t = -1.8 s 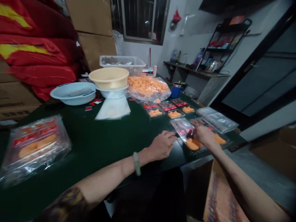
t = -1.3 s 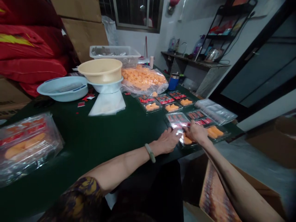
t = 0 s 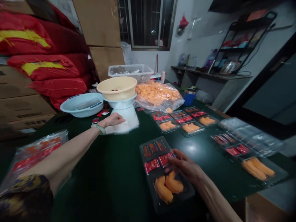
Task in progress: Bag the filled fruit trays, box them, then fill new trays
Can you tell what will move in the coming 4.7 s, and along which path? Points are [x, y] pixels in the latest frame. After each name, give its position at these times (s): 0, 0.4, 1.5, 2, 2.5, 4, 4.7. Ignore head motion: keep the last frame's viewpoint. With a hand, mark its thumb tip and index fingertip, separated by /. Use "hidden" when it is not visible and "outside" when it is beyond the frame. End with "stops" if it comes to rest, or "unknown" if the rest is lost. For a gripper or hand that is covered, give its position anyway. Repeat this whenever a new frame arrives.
filled fruit tray: [164, 171] [163, 185] outside outside outside [118, 174] [127, 185]
clear plastic bag: [121, 123] [125, 122] [137, 150] [129, 152] [121, 154] [122, 166] [132, 173]
left hand: [125, 122]/[118, 125] [128, 124]/[123, 129] [132, 199]/[132, 197] unknown
right hand: [167, 158]/[168, 156] [166, 166]/[164, 162] outside/[154, 187] outside/[154, 187] outside/[148, 199] [117, 205]/[123, 215] [125, 221]/outside

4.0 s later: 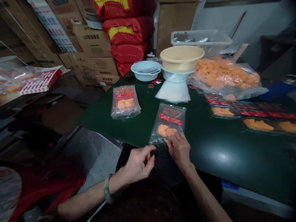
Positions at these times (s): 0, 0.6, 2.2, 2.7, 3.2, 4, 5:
filled fruit tray: [169, 124] [179, 130] [123, 98] stops
filled fruit tray: [220, 107] [220, 107] [209, 115] [209, 123] [208, 126] [193, 155] [190, 165]
clear plastic bag: [169, 122] [180, 128] [123, 96] stops
clear plastic bag: hidden hidden hidden hidden [177, 91] [192, 118] [182, 117]
left hand: [152, 152]/[154, 145] [176, 127]/[169, 132] [204, 112]/[202, 114] [171, 100]/[173, 100] [180, 90]/[173, 91] [187, 121]/[177, 121] [188, 137]/[190, 139]
right hand: [167, 138]/[169, 145] [178, 145]/[181, 152] [216, 114]/[213, 117] [218, 121]/[217, 123] [217, 122]/[214, 122] [202, 153]/[195, 142] [201, 156]/[197, 138]

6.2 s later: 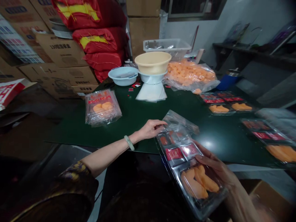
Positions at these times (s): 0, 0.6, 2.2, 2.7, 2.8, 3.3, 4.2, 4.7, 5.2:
filled fruit tray: [189, 166] [180, 172] [149, 148] [145, 126] [141, 127] [138, 130] [153, 119] [96, 107] [99, 103]
clear plastic bag: [179, 125] [172, 128] [147, 143] [144, 124] [140, 124] [138, 128] [153, 119] [96, 105] [99, 102]
left hand: [165, 128]/[167, 125] [154, 133]/[157, 130] [133, 164]/[140, 161] [139, 156]/[147, 145] [137, 161]/[145, 149] [125, 147]/[128, 155] [140, 149]/[149, 148] [88, 114]/[83, 114] [126, 126]/[127, 126]
right hand: [196, 156]/[188, 139] [192, 160]/[186, 143] [177, 190]/[178, 172] [149, 141]/[152, 143] [145, 143]/[148, 144] [138, 152]/[144, 158] [179, 150]/[169, 140] [116, 108]/[111, 105] [156, 107]/[154, 100]

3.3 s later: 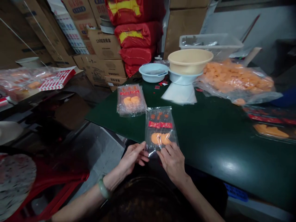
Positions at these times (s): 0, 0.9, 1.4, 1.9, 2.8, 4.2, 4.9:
filled fruit tray: [160, 129] [185, 124] [126, 98] [130, 96] stops
filled fruit tray: [266, 124] [266, 124] [266, 124] [266, 124] [217, 128] [209, 147] [208, 185]
clear plastic bag: [160, 128] [185, 124] [126, 97] [130, 94] stops
left hand: [147, 142]/[147, 150] [170, 151]/[176, 153] [120, 104]/[117, 103] [153, 123]/[152, 123] [216, 131]/[218, 126] unknown
right hand: [158, 150]/[162, 158] [210, 165]/[201, 152] [143, 103]/[139, 99] [185, 111]/[184, 102] [230, 124]/[227, 125] [220, 131]/[214, 131] [215, 163]/[209, 157]

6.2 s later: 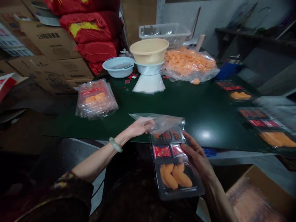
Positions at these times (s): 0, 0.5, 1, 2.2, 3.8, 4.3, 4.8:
filled fruit tray: [173, 162] [168, 162] [165, 168] [162, 127] [158, 110] [95, 85] [92, 92]
clear plastic bag: [160, 122] [160, 124] [158, 133] [161, 121] [158, 108] [95, 83] [92, 91]
left hand: [154, 125]/[154, 128] [149, 134]/[156, 130] [145, 147]/[155, 145] [147, 133]/[155, 133] [154, 110]/[151, 115] [86, 87]/[85, 92] [105, 88]/[98, 82]
right hand: [182, 144]/[181, 132] [179, 148]/[180, 139] [176, 151]/[181, 144] [168, 152]/[173, 138] [153, 122]/[154, 125] [135, 115]/[132, 107] [192, 113]/[188, 109]

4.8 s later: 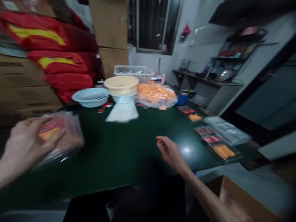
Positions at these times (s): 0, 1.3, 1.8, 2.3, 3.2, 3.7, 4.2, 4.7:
filled fruit tray: [216, 143] [158, 147] [158, 149] [158, 149] [153, 180] [150, 188] [153, 194] [150, 198]
clear plastic bag: hidden hidden hidden [128, 113] [137, 131] [134, 139] [142, 141] [141, 144]
left hand: [66, 128]/[59, 122] [144, 149]/[153, 144] [123, 118]/[124, 120] [129, 109]/[124, 114] [142, 143]/[141, 144] [139, 153]/[143, 151] [132, 156]/[131, 157] [127, 165]/[130, 167]
right hand: [160, 142]/[157, 137] [160, 142]/[161, 141] [160, 141]/[162, 140] [160, 140]/[160, 141] [154, 165]/[153, 156] [153, 172]/[151, 153] [157, 178]/[157, 158] [157, 184]/[160, 166]

